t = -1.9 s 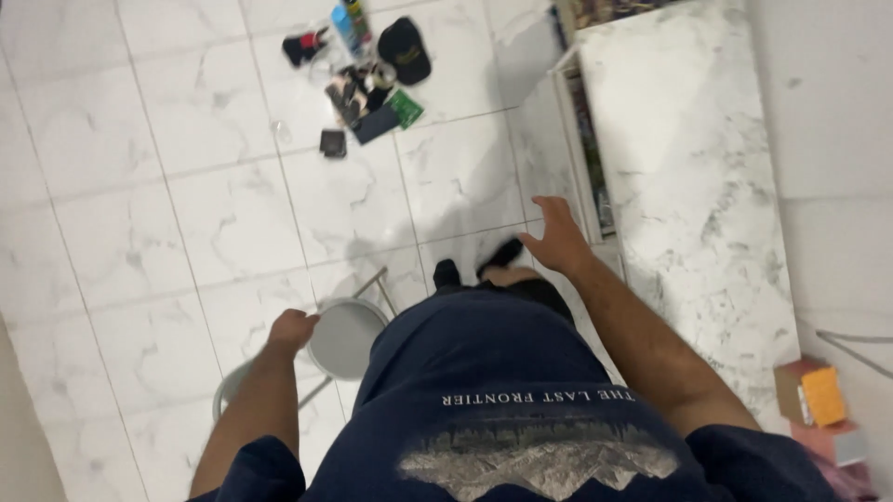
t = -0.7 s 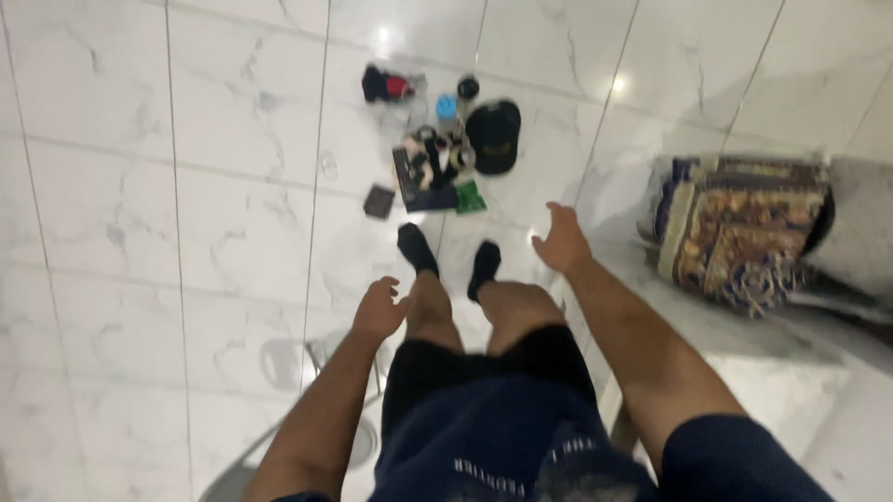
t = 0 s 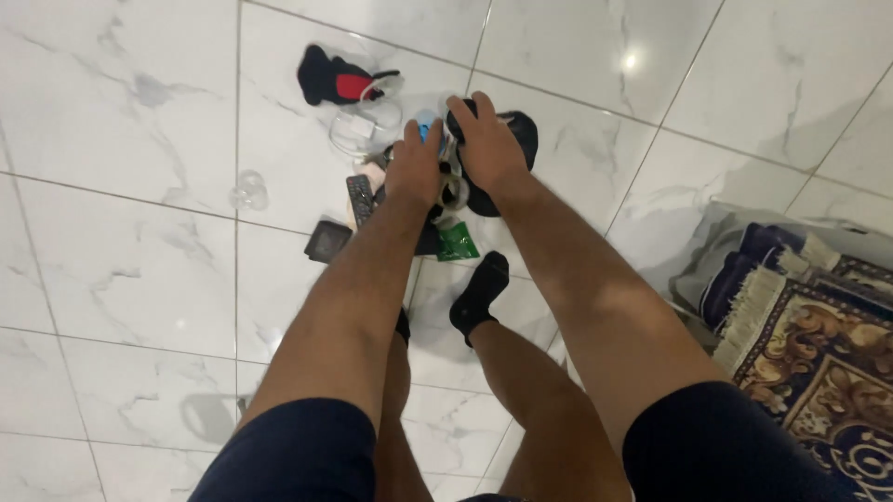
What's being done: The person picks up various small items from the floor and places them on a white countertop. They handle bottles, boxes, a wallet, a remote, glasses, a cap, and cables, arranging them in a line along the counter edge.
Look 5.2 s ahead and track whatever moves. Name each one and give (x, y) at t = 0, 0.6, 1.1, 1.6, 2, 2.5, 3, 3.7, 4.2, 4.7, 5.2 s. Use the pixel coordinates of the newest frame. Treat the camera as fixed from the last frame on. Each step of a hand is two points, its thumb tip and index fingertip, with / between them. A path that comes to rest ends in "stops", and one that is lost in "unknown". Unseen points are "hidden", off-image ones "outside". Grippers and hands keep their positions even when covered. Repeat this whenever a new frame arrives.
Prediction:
blue spray can: (426, 131) (388, 225) outside outside outside outside outside outside outside outside outside
green spray can with black cap: (465, 114) (568, 235) outside outside outside outside outside outside outside outside outside
left hand: (429, 167)/(433, 117) (385, 286)/(374, 246) outside outside outside outside outside outside outside outside outside
right hand: (472, 141)/(448, 95) (606, 317)/(649, 294) outside outside outside outside outside outside outside outside outside

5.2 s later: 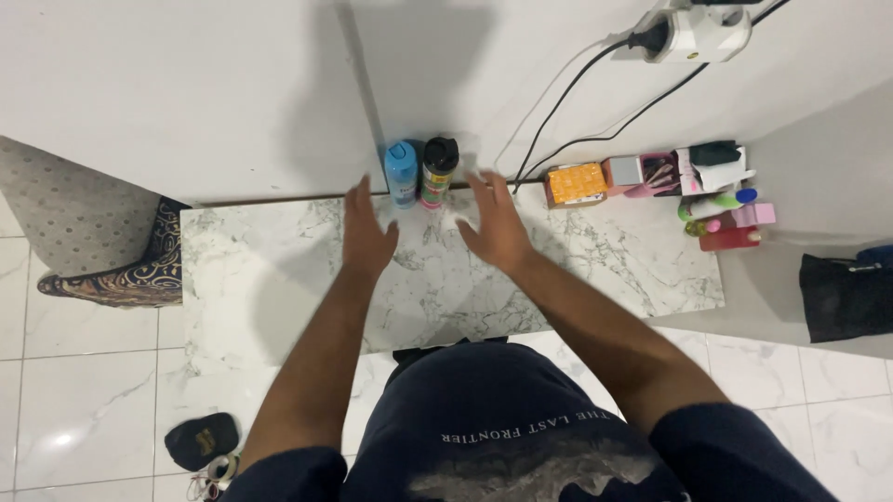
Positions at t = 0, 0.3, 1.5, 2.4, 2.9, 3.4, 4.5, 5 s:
dark brown wallet: outside outside outside outside outside outside (283, 498) outside
dark blue box: hidden hidden (269, 477) (269, 477) (269, 477) (269, 477) (278, 487) outside
green pouch: (255, 447) (255, 447) (255, 447) (255, 447) (255, 447) (255, 447) (254, 479) outside
left hand: (392, 223)/(363, 173) (324, 386)/(300, 361) outside outside outside outside outside outside
right hand: (461, 220)/(469, 173) (498, 290)/(501, 258) (352, 501)/(345, 484) (235, 477)/(238, 461) (221, 497)/(222, 479) (243, 459)/(228, 447) (251, 485)/(255, 469) outside

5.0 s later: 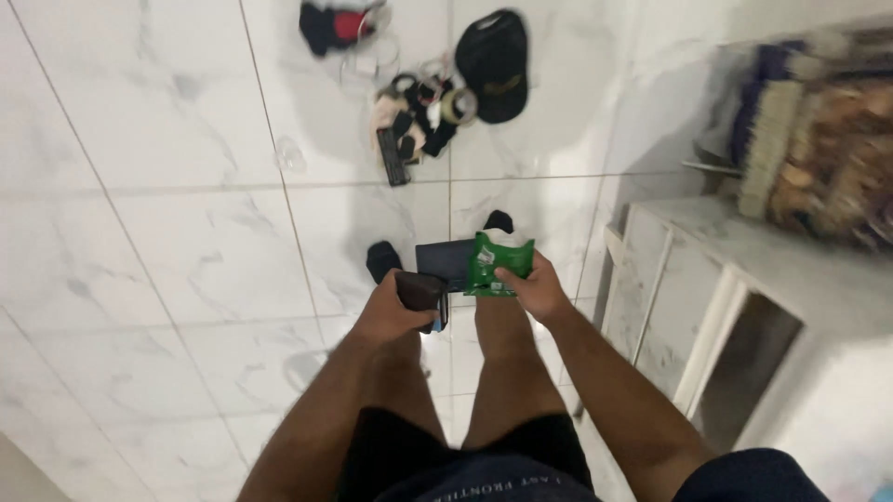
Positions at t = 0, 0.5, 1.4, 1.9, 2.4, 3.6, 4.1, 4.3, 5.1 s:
dark brown wallet: (421, 297) (484, 463) outside outside outside outside outside outside outside
dark blue box: (445, 264) (587, 447) outside outside outside outside stops
green pouch: (500, 264) outside outside outside outside outside outside outside outside
left hand: (440, 320)/(414, 287) outside/(530, 480) outside outside outside outside outside outside outside
right hand: (491, 269)/(498, 253) outside outside outside outside outside outside outside outside

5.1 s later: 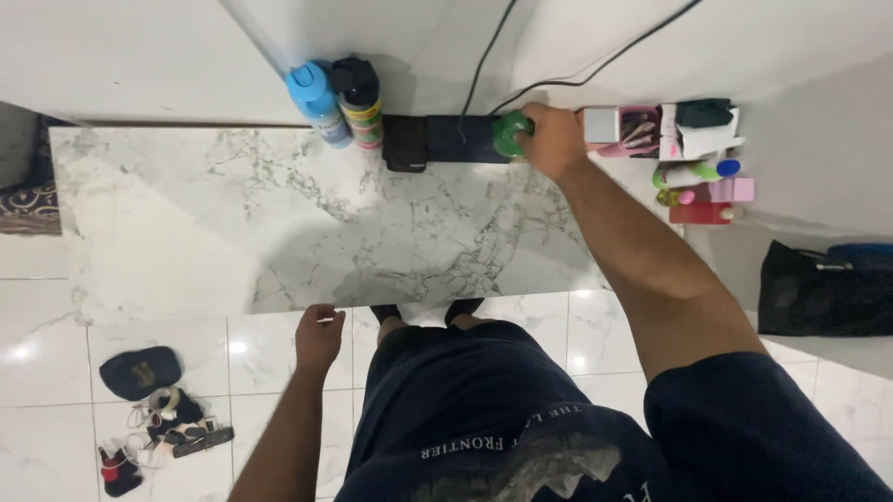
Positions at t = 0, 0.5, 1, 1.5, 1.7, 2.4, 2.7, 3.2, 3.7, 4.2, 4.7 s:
green pouch: (511, 134) (558, 124) (566, 114) (553, 124) stops
left hand: (341, 315)/(330, 309) (362, 319)/(355, 315) (349, 374)/(340, 372) (384, 491)/outside (335, 479)/(325, 476) outside outside outside outside (179, 454)/(186, 462) (184, 449)/(186, 457)
right hand: (521, 133)/(521, 115) (579, 121)/(568, 117) (598, 134)/(589, 103) (516, 377)/(509, 361) (506, 358)/(507, 339) (304, 489)/(303, 460) (260, 466)/(262, 441) (140, 462)/(148, 441) (151, 459)/(150, 443) (173, 422)/(163, 413) (161, 412)/(160, 407)

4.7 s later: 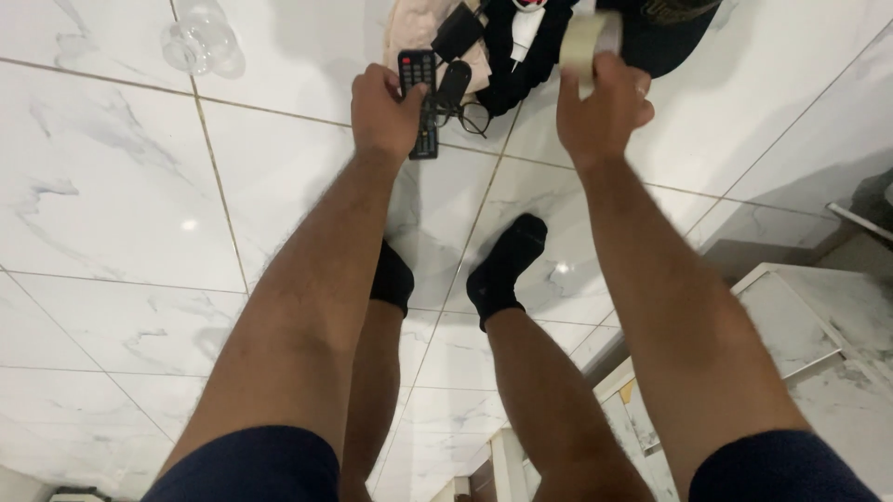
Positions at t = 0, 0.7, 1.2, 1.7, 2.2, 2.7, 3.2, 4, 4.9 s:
black remote control: (419, 103) (389, 117) (455, 147) (393, 407) hidden outside outside outside outside
roll of clear tape: (590, 49) (552, 142) (533, 188) (633, 391) outside outside outside outside outside
black-framed eyeglasses: (462, 116) (457, 121) (566, 218) (738, 370) hidden outside outside outside outside
left hand: (420, 84)/(399, 93) (378, 99)/(377, 88) (513, 156)/(516, 115) (453, 416)/(428, 357) unknown
right hand: (568, 69)/(583, 79) (464, 142)/(486, 115) (486, 160)/(481, 167) (619, 346)/(625, 346) outside outside outside outside outside

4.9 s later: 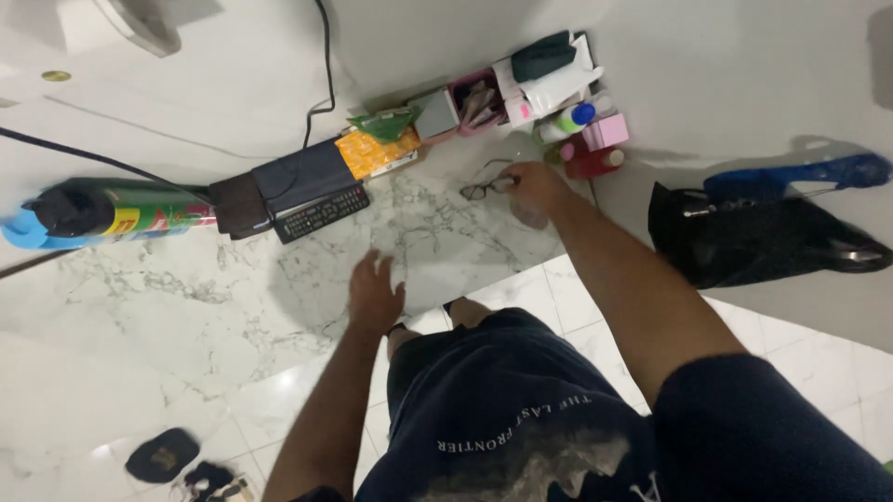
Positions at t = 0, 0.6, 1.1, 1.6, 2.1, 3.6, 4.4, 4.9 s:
roll of clear tape: (529, 211) hidden hidden (472, 187) (442, 166) (389, 124) (380, 157) hidden
black-framed eyeglasses: (488, 185) (499, 166) (507, 147) stops
left hand: (400, 284)/(389, 256) (388, 359)/(381, 339) (384, 367)/(377, 351) (378, 386)/(370, 372) (375, 259)/(366, 241) (396, 140)/(373, 111) (366, 419)/(361, 398) outside
right hand: (505, 186)/(500, 175) (477, 197)/(474, 170) (487, 174)/(492, 138) (464, 201)/(461, 175) (447, 190)/(436, 176) (526, 280)/(522, 271) (471, 306)/(460, 291) (318, 485)/(294, 460)

